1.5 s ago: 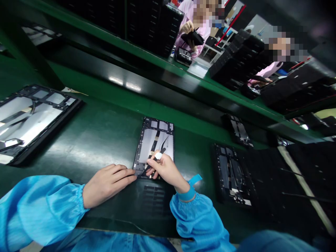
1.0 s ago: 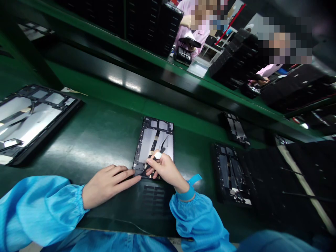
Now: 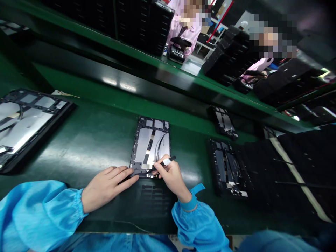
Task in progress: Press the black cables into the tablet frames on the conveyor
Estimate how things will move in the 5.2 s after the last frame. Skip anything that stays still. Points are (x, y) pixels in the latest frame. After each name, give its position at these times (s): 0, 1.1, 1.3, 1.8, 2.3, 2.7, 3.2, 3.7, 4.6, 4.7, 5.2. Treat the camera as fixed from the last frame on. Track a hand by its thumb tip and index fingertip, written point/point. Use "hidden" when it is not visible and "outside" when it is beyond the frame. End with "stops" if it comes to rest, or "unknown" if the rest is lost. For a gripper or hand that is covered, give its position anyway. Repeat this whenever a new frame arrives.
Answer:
black tweezers with white wrap: (163, 164) (172, 163) (182, 164) (172, 163) (160, 162) (173, 171) (176, 179) (152, 178) (150, 179) (148, 179) (146, 181)
open tablet frame with black cables: (151, 146) (155, 144) (160, 134) (137, 82) stops
open tablet frame with black cables: (22, 127) (22, 127) (22, 127) (22, 127) (77, 131) (151, 149) stops
left hand: (121, 179)/(137, 176) (139, 180)/(145, 175) (149, 160)/(156, 154) (128, 130)/(132, 118) (53, 133)/(53, 132) (131, 164)/(135, 144) (134, 178)/(139, 162) (137, 173)/(139, 176) (136, 174)/(135, 178) (136, 174)/(134, 178) (120, 179)/(135, 176)
right hand: (153, 163)/(156, 166) (167, 157)/(167, 162) (180, 157)/(172, 156) (165, 157)/(161, 152) (151, 160)/(152, 148) (161, 178)/(170, 153) (164, 175)/(169, 160) (142, 174)/(139, 166) (143, 175)/(137, 167) (144, 175)/(135, 167) (148, 178)/(134, 168)

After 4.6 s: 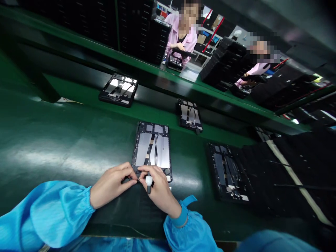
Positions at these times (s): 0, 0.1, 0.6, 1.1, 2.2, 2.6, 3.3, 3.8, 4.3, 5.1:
black tweezers with white wrap: (149, 181) (148, 182) (146, 184) (162, 184) (157, 187) (158, 187) (166, 186) (156, 191) (160, 192) (156, 193)
left hand: (136, 177)/(135, 181) (136, 177)/(134, 181) (120, 182)/(135, 179) (124, 183)/(138, 177) (126, 183)/(137, 178) (129, 183)/(137, 178) (128, 182)/(137, 178) (126, 183)/(136, 180) (120, 208)/(132, 208) (124, 218)/(134, 221)
right hand: (142, 178)/(137, 170) (144, 178)/(135, 170) (148, 181)/(134, 171) (152, 179)/(144, 170) (150, 184)/(147, 183) (151, 183)/(148, 183) (156, 181)/(154, 182) (148, 189)/(142, 186) (147, 191)/(146, 192) (145, 191)/(149, 198)

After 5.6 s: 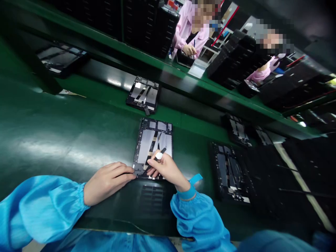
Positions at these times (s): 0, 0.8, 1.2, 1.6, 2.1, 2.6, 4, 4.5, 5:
black tweezers with white wrap: (155, 159) (155, 159) (155, 159) (165, 165) (166, 166) (165, 166) hidden hidden (171, 158)
open tablet frame with black cables: (143, 94) (143, 94) (143, 94) (143, 94) (143, 94) (143, 94) (100, 76) (108, 97) (147, 153)
left hand: (129, 177)/(136, 176) (129, 177)/(136, 177) (129, 177)/(137, 176) (125, 176)/(139, 177) (126, 177)/(138, 177) (126, 177)/(141, 175) (94, 73)/(87, 69) (92, 98)/(90, 97) (129, 149)/(131, 140)
right hand: (143, 160)/(150, 162) (143, 161)/(149, 163) (144, 161)/(149, 163) (156, 163)/(159, 166) stops

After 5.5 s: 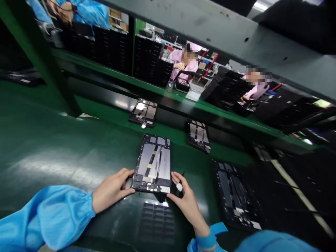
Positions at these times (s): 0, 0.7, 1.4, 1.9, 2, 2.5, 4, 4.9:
black tweezers with white wrap: (180, 186) (153, 192) (153, 189) (150, 191) (150, 191) (161, 196) (155, 199) (157, 205)
left hand: (131, 185)/(135, 171) (139, 184)/(143, 186) (139, 184)/(138, 189) (126, 190)/(140, 186) (125, 189)/(140, 186) (125, 189)/(141, 186) (127, 188)/(138, 187) (129, 233)/(136, 224)
right hand: (167, 192)/(171, 173) (145, 187)/(142, 180) (144, 186)/(142, 179) (146, 187)/(139, 179) (146, 188)/(140, 179) (152, 186)/(147, 178) (147, 196)/(143, 195) (145, 206)/(148, 209)

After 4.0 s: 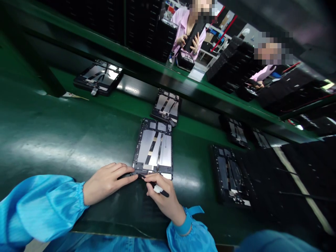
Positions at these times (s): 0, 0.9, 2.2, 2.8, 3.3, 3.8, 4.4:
black tweezers with white wrap: (155, 187) (157, 191) (154, 159) (153, 159) (158, 158) (164, 165) (164, 164)
left hand: (125, 177)/(137, 175) (130, 218)/(136, 209) (128, 179)/(134, 177) (127, 179)/(134, 177) (123, 177)/(138, 175) (126, 177)/(138, 175) (125, 176)/(140, 174)
right hand: (147, 185)/(143, 184) (145, 193)/(148, 195) (141, 160)/(149, 162) (141, 161)/(148, 163) (147, 159)/(153, 162) (154, 165)/(157, 167) (154, 164)/(157, 167)

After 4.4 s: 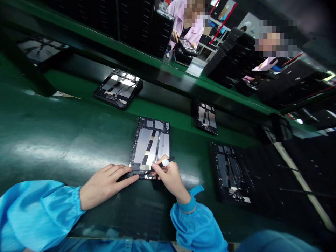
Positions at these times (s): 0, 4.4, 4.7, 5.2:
black tweezers with white wrap: (162, 165) hidden (166, 189) (150, 182)
open tablet frame with black cables: (119, 87) (149, 158) (148, 155) (149, 153)
left hand: (121, 178)/(137, 175) (126, 187)/(130, 160) (133, 175)/(137, 171) (131, 168)/(134, 166)

